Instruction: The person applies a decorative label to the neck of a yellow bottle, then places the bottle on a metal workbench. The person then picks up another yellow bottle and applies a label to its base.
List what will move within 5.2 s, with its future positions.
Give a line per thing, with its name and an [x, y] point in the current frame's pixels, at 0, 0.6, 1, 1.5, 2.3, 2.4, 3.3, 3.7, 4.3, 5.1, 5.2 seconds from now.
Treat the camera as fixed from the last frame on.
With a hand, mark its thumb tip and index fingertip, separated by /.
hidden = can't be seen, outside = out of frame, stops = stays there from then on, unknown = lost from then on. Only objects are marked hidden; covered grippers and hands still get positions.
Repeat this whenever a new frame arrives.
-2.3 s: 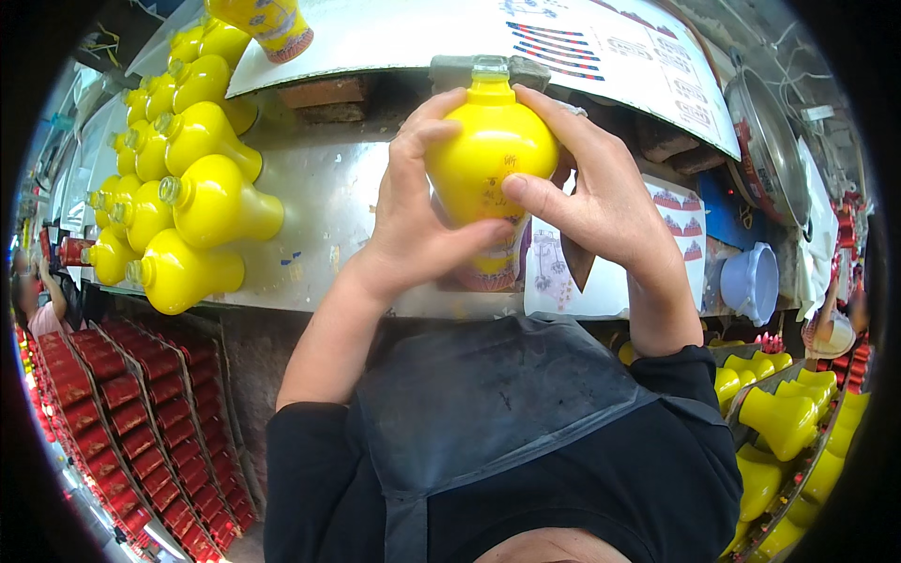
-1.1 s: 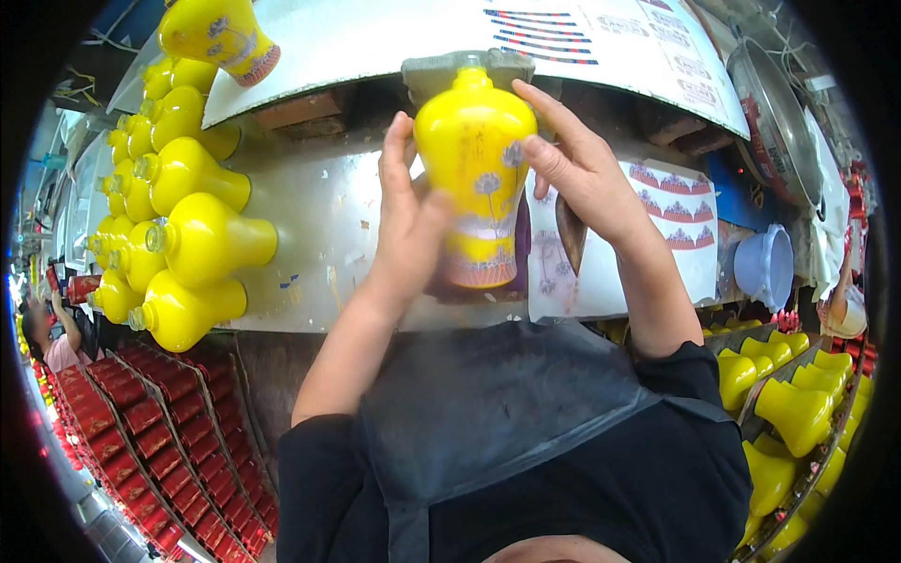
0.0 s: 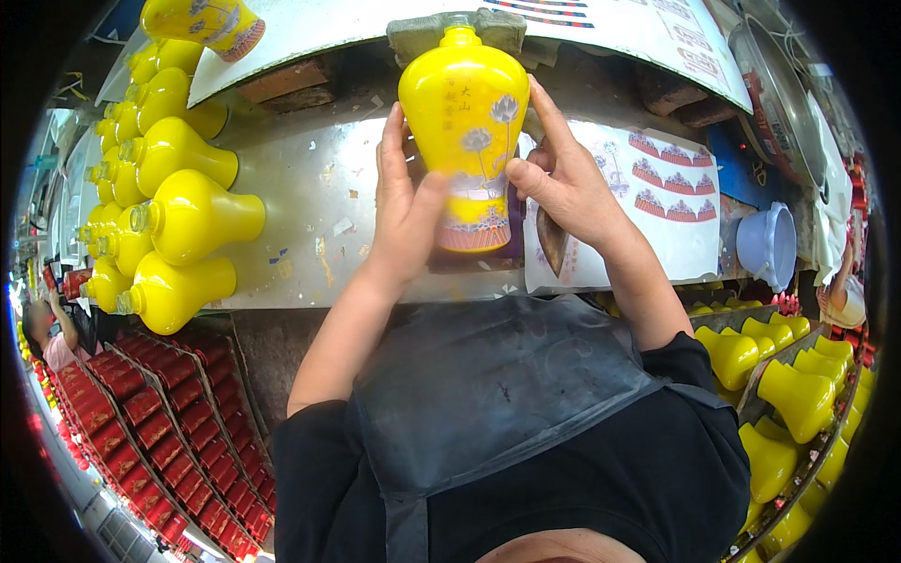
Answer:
flat brown scraper: [552, 239] [552, 218] [539, 212] [538, 213] [538, 215] [538, 215] [537, 219] [555, 238] [539, 235] stops
left hand: [447, 172]/[397, 107] [442, 110]/[414, 53] [439, 71]/[434, 58] [450, 61]/[434, 55] [456, 107]/[428, 55] [456, 106]/[427, 52] [463, 118]/[470, 55] [464, 156]/[457, 78] stops
right hand: [504, 172]/[528, 85] [505, 142]/[523, 70] [490, 131]/[515, 66] [486, 132]/[513, 69] [489, 136]/[516, 68] [489, 137]/[516, 68] [483, 146]/[521, 68] [502, 162]/[527, 81] [489, 172]/[528, 77] stops

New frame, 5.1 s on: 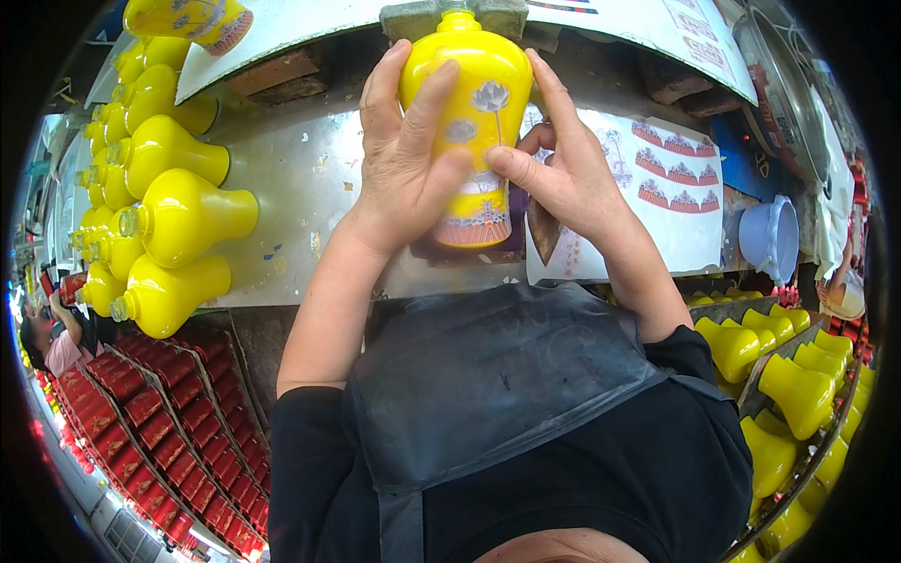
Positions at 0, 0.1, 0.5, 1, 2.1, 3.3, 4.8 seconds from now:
flat brown scraper: [543, 227] [545, 227] [572, 135] [495, 140] [544, 80] [512, 60] [538, 201]
right hand: [490, 161]/[529, 64] [491, 161]/[530, 62] [593, 68]/[540, 72] [540, 156]/[513, 135] [543, 103]/[559, 76] [539, 92]/[531, 66] [505, 121]/[521, 44]

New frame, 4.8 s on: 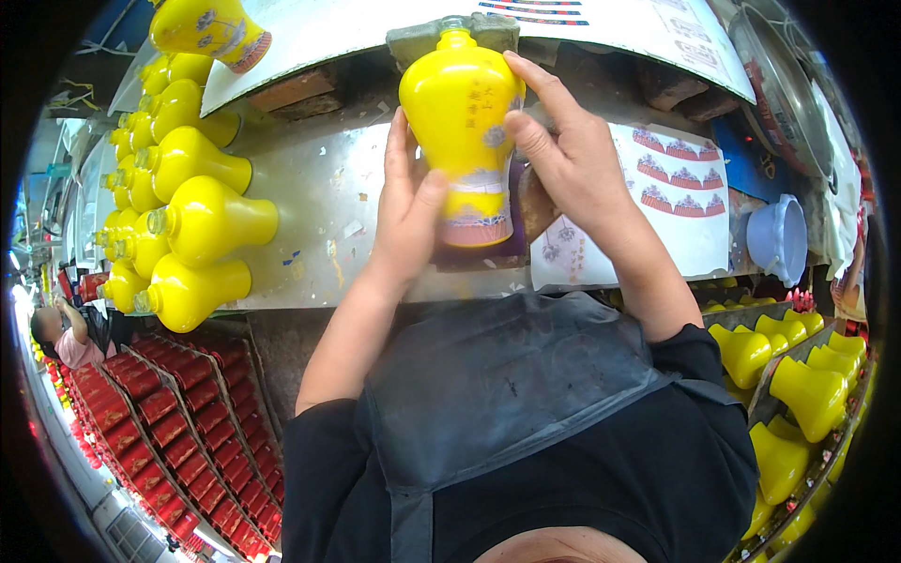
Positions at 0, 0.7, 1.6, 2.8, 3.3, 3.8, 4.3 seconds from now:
yellow bottle with lotus decals: [463, 134] [466, 131] [469, 130] [469, 129] [464, 129] [425, 146] [455, 142]
flat brown scraper: [536, 205] [536, 232] [525, 184] [541, 180] [563, 205] [573, 212] [576, 196]
left hand: [444, 169]/[403, 111] [449, 173]/[399, 116] [446, 76]/[429, 56] [454, 114]/[427, 58] [371, 97]/[415, 56] [292, 158]/[326, 57] [355, 109]/[394, 60]
right hand: [502, 131]/[516, 59] [489, 181]/[527, 89] [474, 112]/[497, 53] [495, 132]/[472, 69] [521, 112]/[508, 58] [503, 111]/[469, 27] [513, 104]/[487, 60]

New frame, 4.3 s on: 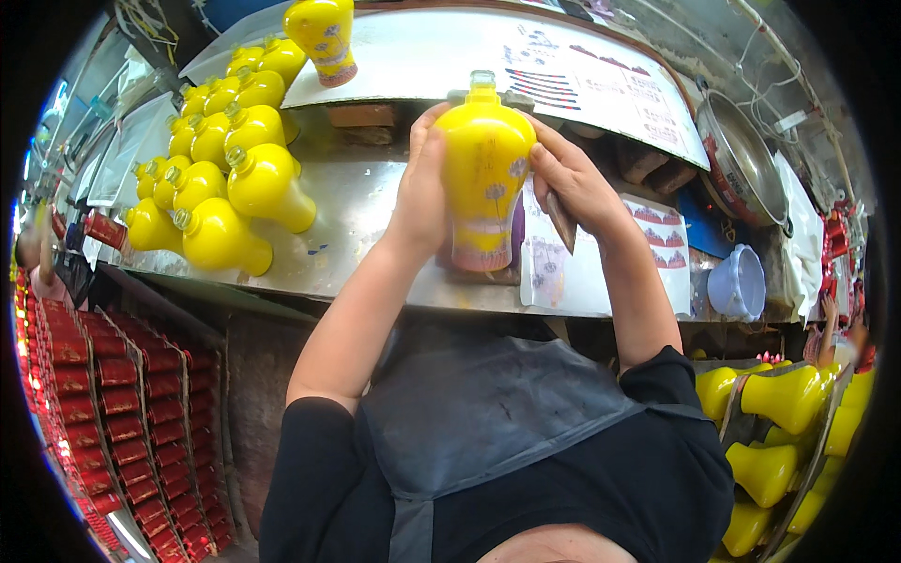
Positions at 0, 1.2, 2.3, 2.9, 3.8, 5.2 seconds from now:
flat brown scraper: [560, 221] [535, 204] [556, 139] [495, 150] [485, 203] [530, 180]
left hand: [431, 125]/[457, 106] [491, 154]/[466, 130] [507, 174]/[468, 130] [459, 136]/[464, 120] [478, 205]/[436, 156] [472, 254]/[442, 184]
right hand: [525, 148]/[510, 124] [498, 146]/[517, 129] [551, 90]/[531, 104] [521, 175]/[508, 157] [513, 208]/[503, 189] [531, 203]/[534, 182]

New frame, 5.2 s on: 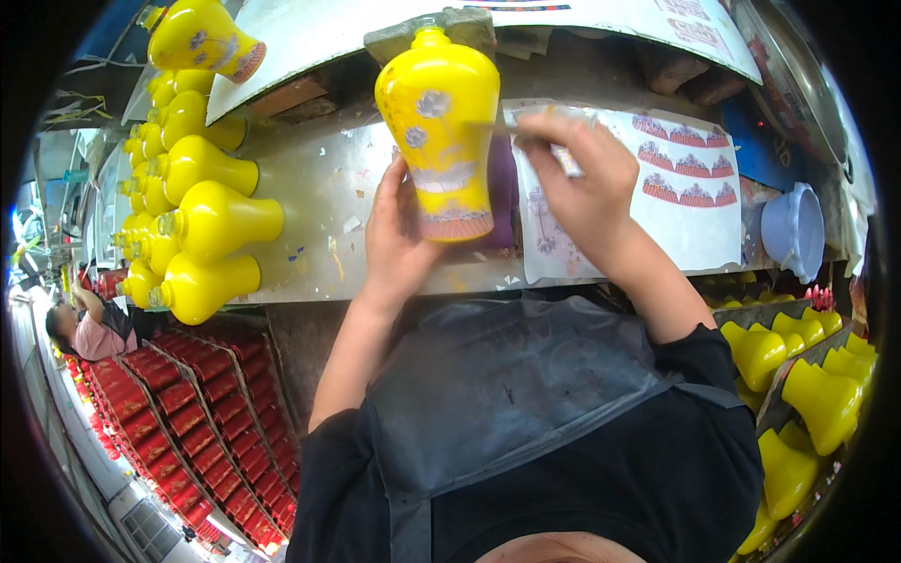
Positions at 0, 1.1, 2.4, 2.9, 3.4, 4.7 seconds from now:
yellow bottle with lotus decals: [442, 129] [453, 119] [454, 115] [439, 112] [441, 113] [442, 122]
flat brown scraper: [510, 129] [437, 214] [491, 138] [459, 180] [505, 61] [501, 67]
left hand: [460, 226]/[402, 149] [488, 206]/[405, 136] [496, 215]/[410, 132] [458, 220]/[392, 138] [466, 231]/[400, 141] [365, 61]/[395, 49]
right hand: [518, 158]/[512, 134] [480, 229]/[445, 211] [520, 163]/[484, 144] [503, 163]/[477, 141] [509, 61]/[530, 25] [517, 62]/[526, 38]

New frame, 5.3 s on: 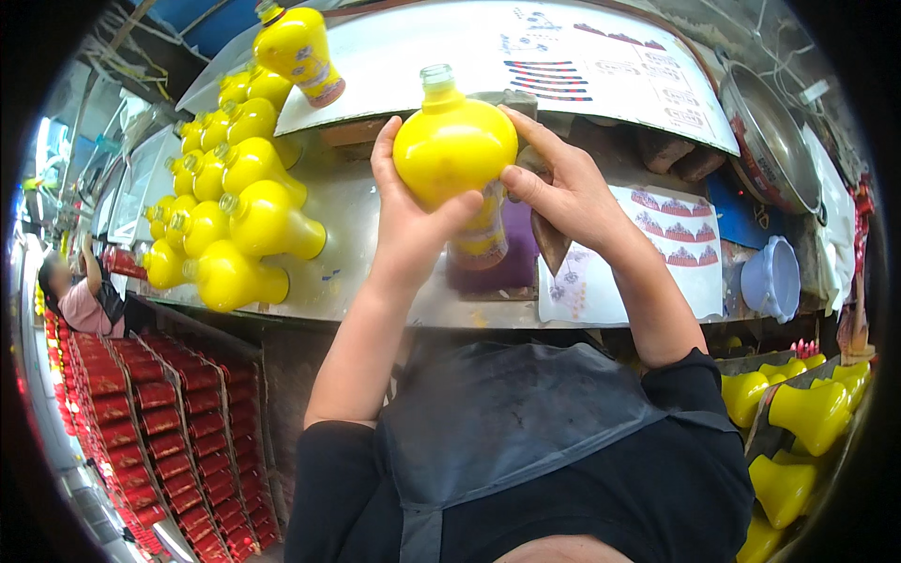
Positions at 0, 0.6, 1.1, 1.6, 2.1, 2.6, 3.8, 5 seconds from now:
yellow bottle with lotus decals: [459, 166] [371, 208] [465, 172] [500, 194] [493, 190] [494, 185] [502, 184] [508, 184]
flat brown scraper: [550, 242] [480, 257] [549, 222] [560, 224] [564, 225] [586, 175] [612, 162] [592, 189]
blue and red decal strip: [552, 97] [552, 97] [552, 97] [552, 97] [552, 97] [552, 97] [618, 113] [545, 129]
left hand: [479, 191]/[397, 123] [423, 216]/[319, 208] [472, 228]/[382, 150] [502, 178]/[459, 138] [489, 176]/[447, 138] [485, 176]/[442, 141] [470, 136]/[479, 124] [488, 136]/[506, 156]
right hand: [503, 175]/[500, 115] [429, 205]/[411, 165] [514, 140]/[480, 145] [546, 157]/[520, 183] [548, 156]/[523, 170] [591, 123]/[586, 97] [600, 102]/[591, 111] [539, 114]/[533, 119]

